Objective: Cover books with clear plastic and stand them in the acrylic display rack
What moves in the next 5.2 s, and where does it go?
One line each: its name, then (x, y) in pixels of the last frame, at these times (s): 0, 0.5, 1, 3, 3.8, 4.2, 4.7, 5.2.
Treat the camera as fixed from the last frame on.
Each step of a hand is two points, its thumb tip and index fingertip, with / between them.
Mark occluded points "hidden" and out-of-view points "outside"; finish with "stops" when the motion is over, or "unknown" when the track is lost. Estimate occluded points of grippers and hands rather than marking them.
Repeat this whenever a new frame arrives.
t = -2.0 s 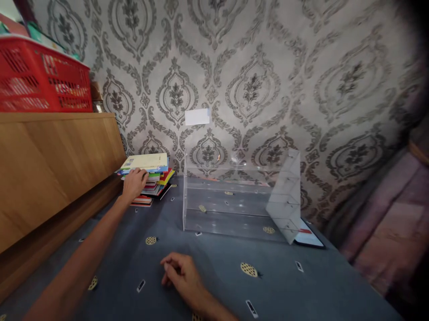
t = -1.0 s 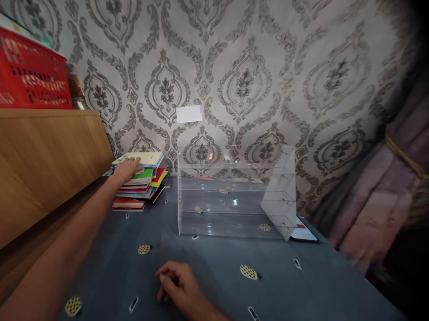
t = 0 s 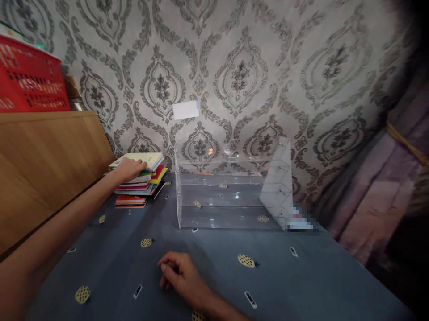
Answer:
cream paperback book: (139, 160) (137, 161) (135, 161) (142, 161) (135, 163) (130, 165) (123, 185) (130, 261)
left hand: (139, 168)/(143, 167) (144, 181)/(143, 164) (138, 178)/(137, 163) (146, 166)/(141, 169) (146, 174)/(143, 168) (130, 176)/(136, 172) (115, 209)/(130, 191) (103, 316)/(123, 277)
right hand: (156, 266)/(156, 270) (156, 266)/(155, 272) (155, 266)/(155, 272) (157, 274)/(150, 274) (158, 272)/(153, 276) (157, 271)/(151, 275) (157, 269)/(153, 272) (178, 255)/(173, 250)

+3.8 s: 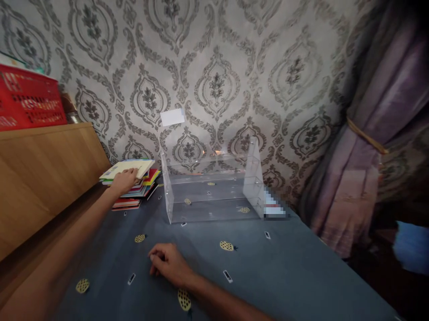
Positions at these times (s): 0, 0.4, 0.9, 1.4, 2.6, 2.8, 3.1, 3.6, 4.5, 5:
cream paperback book: (129, 169) (124, 170) (119, 187) (129, 248) (137, 275) (139, 278) stops
left hand: (140, 178)/(137, 172) (125, 180)/(130, 176) (112, 209)/(125, 193) (106, 297)/(121, 266) (122, 275)/(129, 253) (124, 277)/(131, 254) (131, 274)/(136, 253) stops
right hand: (150, 258)/(146, 262) (150, 258)/(145, 262) (149, 255)/(146, 259) (167, 244)/(163, 241) (157, 274)/(154, 274) (162, 270)/(159, 270) (168, 266)/(164, 261) (168, 264)/(165, 259) (168, 267)/(164, 258) (168, 271)/(164, 262)

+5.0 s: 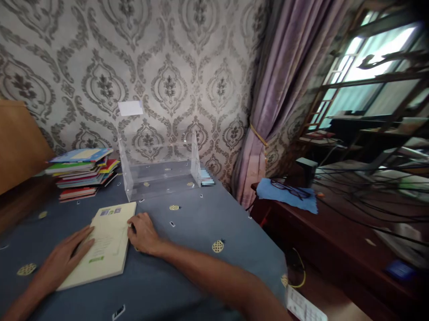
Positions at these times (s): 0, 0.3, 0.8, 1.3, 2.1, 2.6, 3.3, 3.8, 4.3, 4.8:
cream paperback book: (105, 243) (106, 244) (130, 241) (139, 240) (186, 231) (194, 224) (193, 227) (192, 224) stops
left hand: (91, 241)/(95, 229) (88, 243)/(94, 230) (107, 247)/(111, 232) (127, 231)/(130, 220) (173, 218)/(176, 210) (177, 222)/(182, 205) (178, 221)/(182, 208) (179, 218)/(178, 210) (179, 217)/(177, 208) (180, 213)/(178, 204)
right hand: (129, 230)/(126, 225) (132, 232)/(129, 226) (150, 223)/(149, 220) (158, 216)/(157, 212) (207, 195)/(205, 190) (214, 193)/(216, 187) (211, 193)/(210, 190) (202, 196)/(197, 191) (199, 197)/(193, 191) (199, 197)/(193, 192)

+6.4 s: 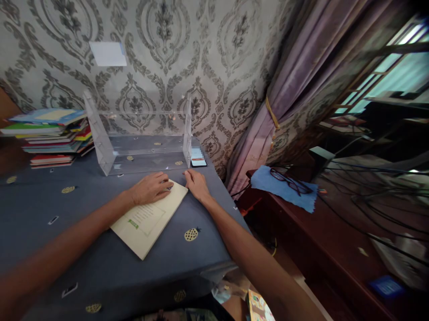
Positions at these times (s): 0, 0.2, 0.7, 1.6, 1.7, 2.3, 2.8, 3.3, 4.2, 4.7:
cream paperback book: (149, 217) (146, 214) (146, 213) (146, 212) (146, 212) (146, 212) (146, 213) (151, 212) (156, 194) (156, 194)
left hand: (170, 191)/(173, 189) (180, 195)/(172, 191) (183, 196)/(176, 194) (182, 193)/(176, 195) (181, 191)/(174, 197) (178, 188)/(173, 196) (181, 193)/(174, 198) (163, 228)/(171, 204) (168, 224)/(168, 201) (167, 222)/(165, 216)
right hand: (184, 171)/(181, 176) (183, 171)/(180, 178) (192, 170)/(185, 172) (193, 169)/(187, 172) (193, 169)/(186, 172) (196, 165)/(188, 169) (195, 167)/(186, 171) (185, 178)/(181, 181) (172, 176)/(169, 170) (177, 187)/(172, 182)

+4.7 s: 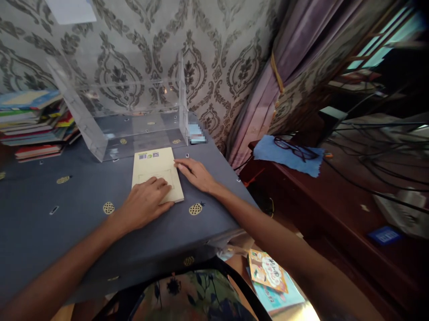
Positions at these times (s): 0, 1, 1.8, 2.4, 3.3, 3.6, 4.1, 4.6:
left hand: (170, 201)/(168, 196) (166, 191)/(169, 193) (166, 189)/(169, 190) (144, 165)/(145, 157) stops
right hand: (177, 166)/(171, 162) (180, 159)/(173, 172) (180, 198)/(180, 205) (181, 198)/(186, 210) (172, 158)/(167, 152) (172, 156)/(166, 151) (171, 160)/(166, 156) (183, 197)/(173, 190)

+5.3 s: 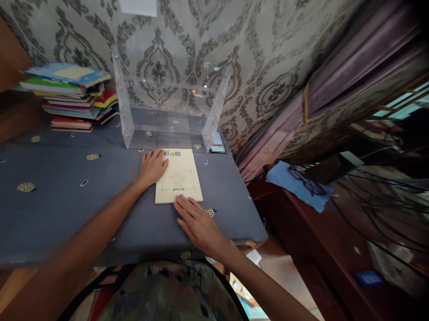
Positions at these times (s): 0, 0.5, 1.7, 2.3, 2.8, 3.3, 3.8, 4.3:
cream paperback book: (178, 176) (178, 176) (181, 174) (180, 174) (178, 175) (179, 175) (179, 201) (192, 223)
left hand: (166, 160)/(166, 152) (166, 160)/(167, 156) (190, 192)/(202, 190) (173, 205)/(187, 193) (162, 161)/(165, 153) (159, 198)/(166, 183) (157, 255)/(167, 217) (147, 241)/(169, 227)
right hand: (180, 219)/(170, 203) (195, 216)/(186, 201) (194, 216)/(186, 202) (202, 216)/(191, 205) (203, 214)/(191, 206) (202, 211)/(192, 204) (199, 242)/(194, 222) (231, 236)/(224, 222)

